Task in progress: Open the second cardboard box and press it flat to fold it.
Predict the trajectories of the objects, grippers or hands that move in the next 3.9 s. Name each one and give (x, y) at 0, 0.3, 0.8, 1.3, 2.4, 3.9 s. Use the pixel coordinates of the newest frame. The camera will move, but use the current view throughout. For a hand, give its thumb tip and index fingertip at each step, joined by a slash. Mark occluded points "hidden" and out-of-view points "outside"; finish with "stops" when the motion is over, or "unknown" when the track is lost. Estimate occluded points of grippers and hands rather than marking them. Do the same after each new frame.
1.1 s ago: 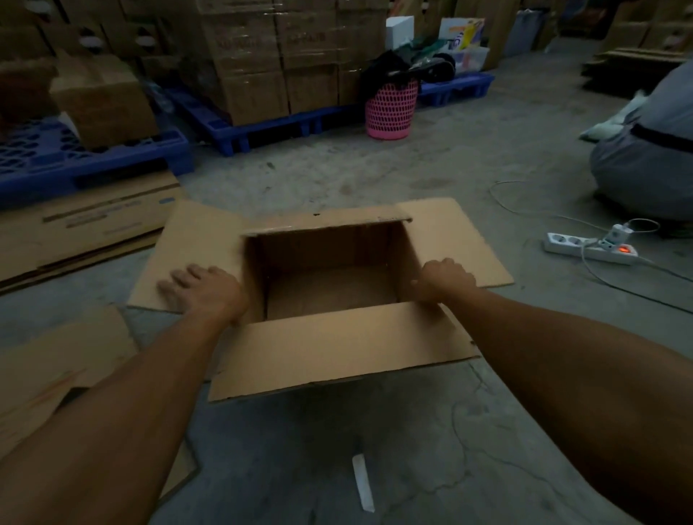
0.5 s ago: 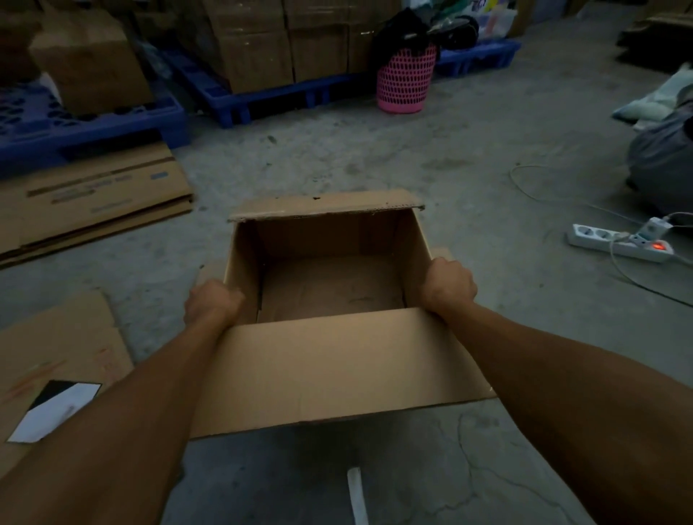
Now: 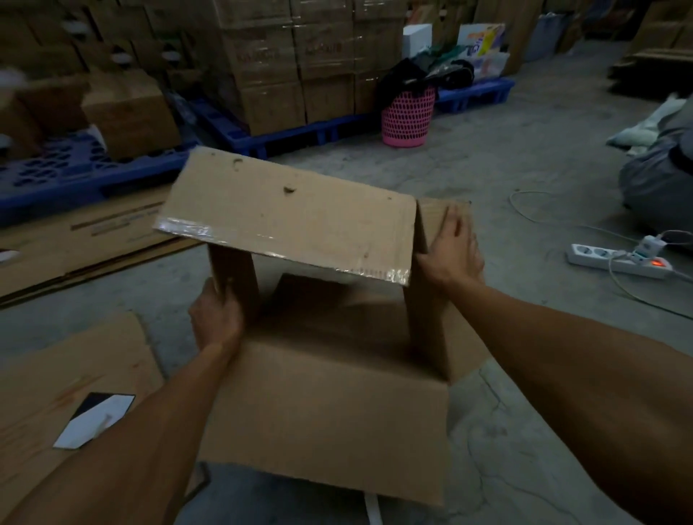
cardboard box printed KB-9007B: (330, 308) (321, 307) (319, 300) (338, 290) (292, 357) (261, 331)
left hand: (227, 280)/(224, 285) (217, 282)/(201, 268) (192, 289)/(183, 257) (227, 270)/(225, 277) (247, 378)/(233, 362) (206, 394)/(170, 457)
right hand: (409, 249)/(453, 205) (415, 206)/(403, 191) (414, 247)/(401, 220) (429, 253)/(438, 228) (292, 377)/(294, 354) (348, 343)/(351, 347)

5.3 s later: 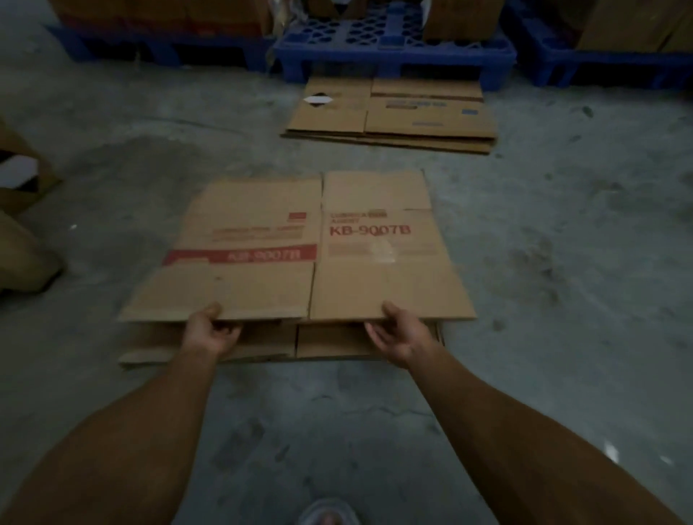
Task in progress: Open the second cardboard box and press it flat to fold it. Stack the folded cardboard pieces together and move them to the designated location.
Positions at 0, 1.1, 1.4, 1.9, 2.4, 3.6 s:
cardboard box printed KB-9007B: (316, 247) (305, 252) (305, 253) (309, 200) (363, 31) (397, 92)
flattened cardboard box printed KB-9007E: (287, 341) (289, 337) (296, 306) (309, 254) (364, 70) (392, 134)
left hand: (228, 304)/(228, 298) (220, 323)/(208, 326) (217, 320)/(198, 329) (213, 235)/(211, 234) (249, 25)/(242, 40) (344, 117)/(339, 128)
right hand: (375, 306)/(376, 309) (388, 311)/(408, 324) (394, 302)/(403, 319) (397, 215)/(397, 226) (472, 30)/(472, 58) (439, 124)/(438, 130)

